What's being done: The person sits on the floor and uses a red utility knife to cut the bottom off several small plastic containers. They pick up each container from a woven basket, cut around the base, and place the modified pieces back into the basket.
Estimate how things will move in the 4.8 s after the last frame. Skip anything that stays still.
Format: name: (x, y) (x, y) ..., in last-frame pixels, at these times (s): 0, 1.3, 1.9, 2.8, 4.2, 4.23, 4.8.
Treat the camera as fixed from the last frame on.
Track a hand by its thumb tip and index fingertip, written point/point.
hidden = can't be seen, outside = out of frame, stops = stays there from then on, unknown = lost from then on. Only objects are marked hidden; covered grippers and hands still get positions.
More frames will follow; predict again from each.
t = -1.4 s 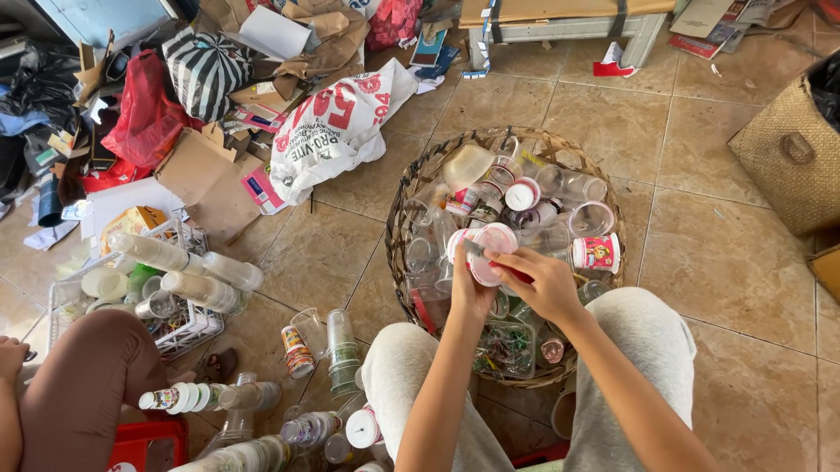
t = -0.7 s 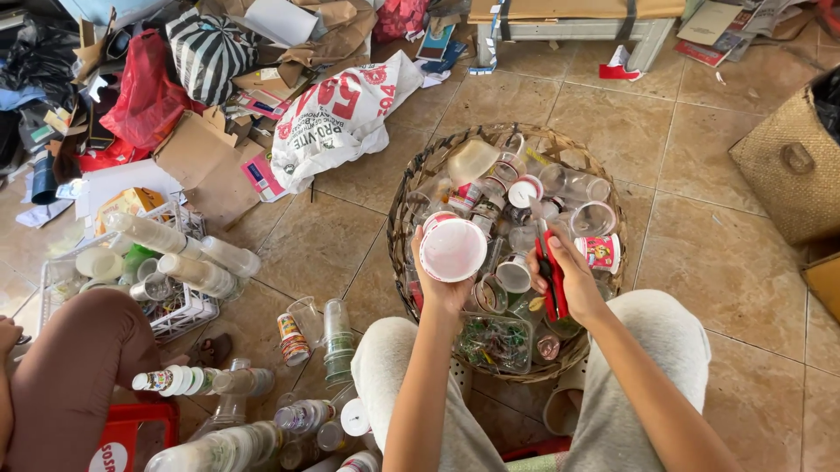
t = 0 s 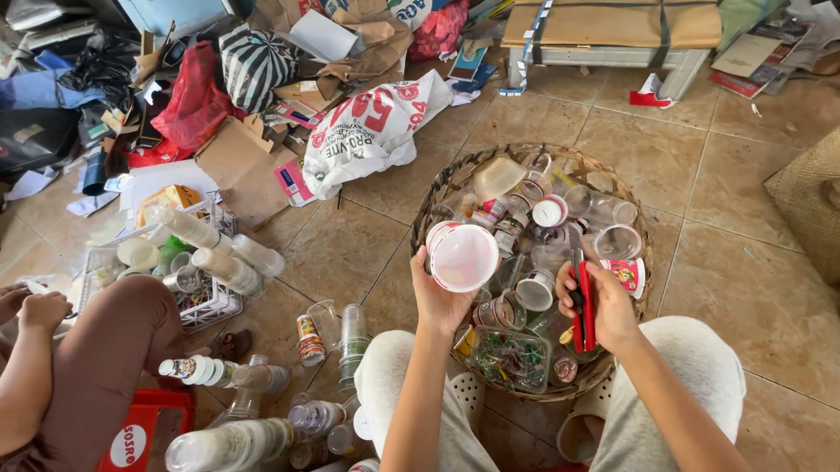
red utility knife: (583, 295) (558, 301) (572, 300) (569, 303) (573, 299) (573, 299) (574, 306)
small white cup with pink label: (461, 254) (490, 268) (504, 273) stops
left hand: (417, 241)/(456, 235) (468, 252)/(501, 260) (483, 266)/(517, 268) (485, 262)/(515, 265) (475, 251)/(516, 251) (476, 252)/(516, 252) (493, 263)/(523, 265)
right hand: (590, 262)/(571, 233) (490, 306)/(492, 305) (501, 299)/(502, 299) (503, 287)/(504, 287) (510, 292)/(507, 290) (509, 293)/(508, 291) (513, 283)/(508, 278)

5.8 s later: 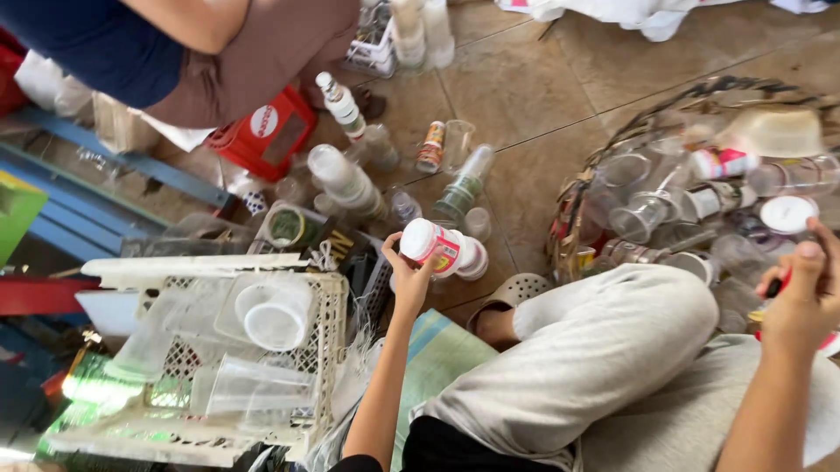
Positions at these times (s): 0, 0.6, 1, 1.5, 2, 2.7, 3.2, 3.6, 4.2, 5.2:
red utility knife: (780, 282) (713, 265) (824, 323) outside outside outside outside outside outside (801, 349)
small white cup with pink label: (432, 246) (449, 293) stops
left hand: (438, 255)/(402, 235) (450, 300)/(434, 284) (462, 302)/(455, 288) (468, 291)/(459, 270) (451, 264)/(469, 233) (662, 303)/(678, 287) (725, 320)/(749, 296) (711, 302)/(741, 282) (749, 268)/(753, 259) (649, 268)/(644, 263)
right hand: (810, 246)/(812, 223) (726, 228)/(727, 208) outside outside outside outside outside outside outside (733, 309)/(786, 287)

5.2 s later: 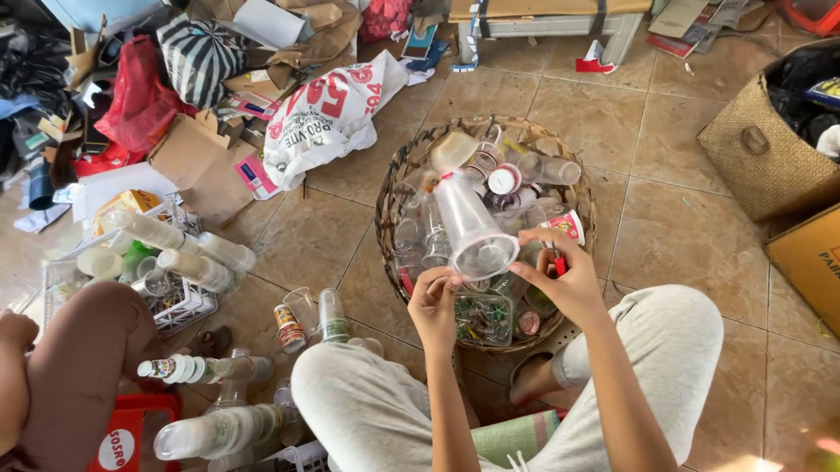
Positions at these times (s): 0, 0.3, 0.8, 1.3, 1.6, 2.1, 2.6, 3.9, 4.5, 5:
red utility knife: (556, 262) (559, 265) (562, 263) (535, 276) (540, 278) (535, 309) (530, 351) (534, 358) (544, 354) (521, 323)
tall clear plastic cup: (472, 228) (464, 227) (480, 244) (478, 243) (476, 253) (423, 269) (406, 300) (408, 283) (414, 280) (447, 266)
left hand: (459, 276)/(454, 275) (457, 285)/(459, 286) (447, 283)/(446, 256) (484, 265)/(499, 259) (492, 269)/(480, 265) (484, 280)/(395, 265) (488, 294)/(387, 272) (489, 297)/(408, 265) (492, 294)/(409, 264) (469, 290)/(457, 266)
right hand: (513, 266)/(523, 235) (524, 263)/(528, 257) (524, 246)/(525, 252) (514, 274)/(504, 263) (515, 259)/(507, 265) (539, 285)/(518, 264) (518, 314)/(490, 290) (520, 315)/(486, 292) (522, 318)/(501, 281) (501, 325)/(499, 297)

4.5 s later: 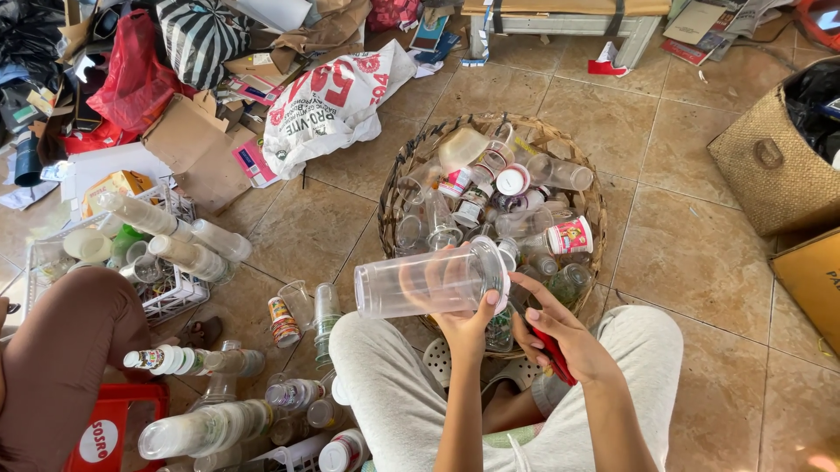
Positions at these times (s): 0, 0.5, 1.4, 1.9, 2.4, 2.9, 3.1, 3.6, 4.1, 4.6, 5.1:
red utility knife: (551, 351) (529, 318) (561, 321) (559, 320) (558, 322) (544, 315) (545, 312) (579, 302) (547, 331) stops
tall clear plastic cup: (430, 282) (461, 261) (473, 263) (480, 266) (489, 269) (458, 265) (453, 267) (445, 279) (446, 285) stops
left hand: (502, 288)/(414, 252) (476, 282)/(463, 255) (486, 278)/(466, 258) (487, 277)/(473, 260) (501, 276)/(482, 262) (501, 283)/(449, 254) (506, 283)/(436, 250) (513, 306)/(440, 264) (507, 313)/(424, 260) (510, 311)/(425, 268) (513, 308)/(425, 269)
right hand: (531, 313)/(509, 273) (508, 320)/(507, 290) (516, 306)/(503, 276) (519, 307)/(504, 280) (527, 304)/(515, 282) (522, 310)/(531, 278) (524, 306)/(534, 278) (570, 297)/(575, 276) (531, 332)/(526, 316) (528, 319)/(519, 310) (527, 319)/(524, 323)

